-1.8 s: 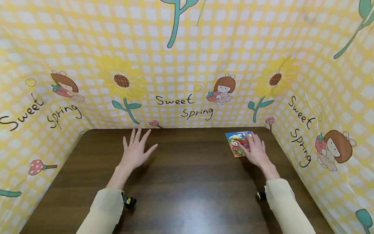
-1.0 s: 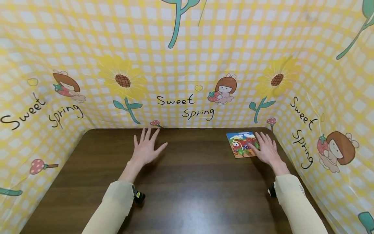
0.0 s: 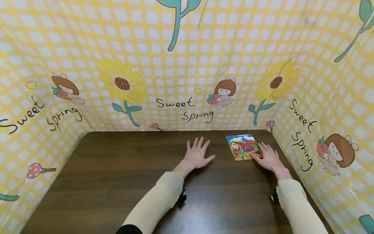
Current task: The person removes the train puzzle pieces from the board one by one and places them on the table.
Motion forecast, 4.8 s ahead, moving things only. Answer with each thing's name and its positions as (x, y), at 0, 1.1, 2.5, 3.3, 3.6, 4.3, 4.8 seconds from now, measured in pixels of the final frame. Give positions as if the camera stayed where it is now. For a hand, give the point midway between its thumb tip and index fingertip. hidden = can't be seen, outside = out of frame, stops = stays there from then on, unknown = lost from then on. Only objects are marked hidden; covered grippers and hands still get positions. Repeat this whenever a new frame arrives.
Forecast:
train puzzle board: (243, 148) (244, 147) (225, 150) (210, 152) (205, 154) (194, 156) (189, 157)
red and white puzzle piece: (249, 140) (250, 140) (233, 142) (218, 144) (214, 146) (203, 149) (198, 149)
blue, white and green puzzle piece: (241, 140) (242, 139) (225, 142) (210, 144) (205, 145) (194, 147) (189, 148)
sky and cloud puzzle piece: (233, 140) (234, 140) (217, 143) (202, 145) (197, 146) (186, 148) (181, 149)
left hand: (206, 147) (229, 159) (211, 164) (194, 166) (189, 168) (177, 171) (170, 171)
right hand: (246, 148) (245, 149) (228, 152) (214, 155) (210, 157) (200, 160) (193, 162)

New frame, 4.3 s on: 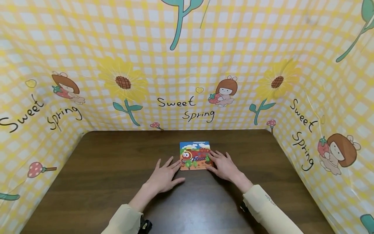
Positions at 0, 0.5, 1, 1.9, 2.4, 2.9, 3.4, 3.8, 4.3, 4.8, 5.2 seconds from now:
train puzzle board: (195, 156) (189, 157) (182, 160) (176, 158) stops
red and white puzzle piece: (204, 148) (199, 149) (191, 151) (186, 150) stops
blue, white and green puzzle piece: (195, 147) (190, 148) (181, 151) (177, 149) stops
sky and cloud puzzle piece: (187, 148) (182, 148) (173, 152) (168, 150) stops
left hand: (178, 170) (171, 171) (165, 164) (162, 159) (164, 158) unknown
right hand: (201, 160) (194, 161) (187, 164) (181, 164) (180, 161) (180, 150) (177, 150) (177, 149) stops

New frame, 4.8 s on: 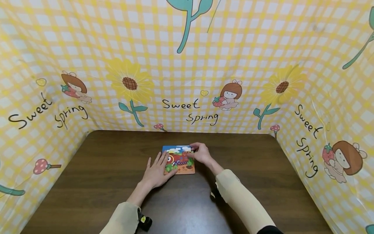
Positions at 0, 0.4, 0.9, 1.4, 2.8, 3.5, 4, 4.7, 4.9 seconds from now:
red and white puzzle piece: (188, 151) (187, 150) (185, 151) (181, 152) (188, 151) (192, 150) (207, 151) (221, 152) (221, 153)
right hand: (182, 150) (182, 148) (181, 148) (176, 151) (184, 147) (188, 149) (203, 149) (217, 150) (218, 150)

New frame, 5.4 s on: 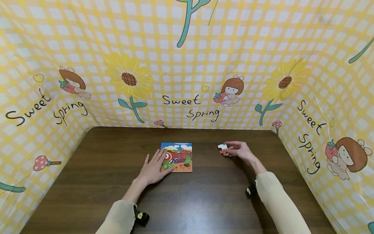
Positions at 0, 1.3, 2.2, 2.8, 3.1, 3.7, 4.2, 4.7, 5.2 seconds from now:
right hand: (220, 146) (221, 147) (185, 144) (176, 146) (174, 146) stops

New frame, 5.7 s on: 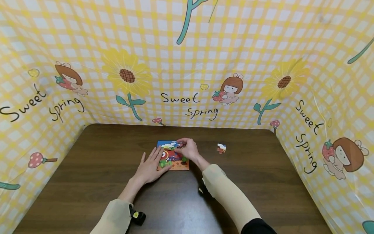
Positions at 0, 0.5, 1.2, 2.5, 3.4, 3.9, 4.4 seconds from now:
blue, white and green puzzle piece: (174, 144) (175, 144) (191, 145) (208, 146) stops
right hand: (169, 145) (170, 144) (187, 144) (205, 146) (204, 148) (197, 141) (179, 141)

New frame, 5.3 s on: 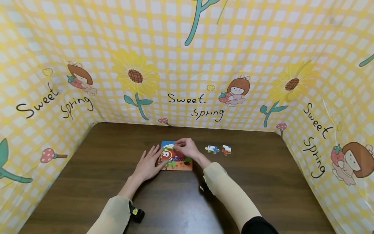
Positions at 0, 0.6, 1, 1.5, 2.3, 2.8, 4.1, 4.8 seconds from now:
sky and cloud puzzle piece: (169, 147) (169, 147) (169, 147) (169, 147) (169, 146) (168, 146) (169, 145) (177, 143)
right hand: (168, 145) (168, 145) (167, 145) (165, 145) (165, 145) (165, 144) (164, 144) (175, 142)

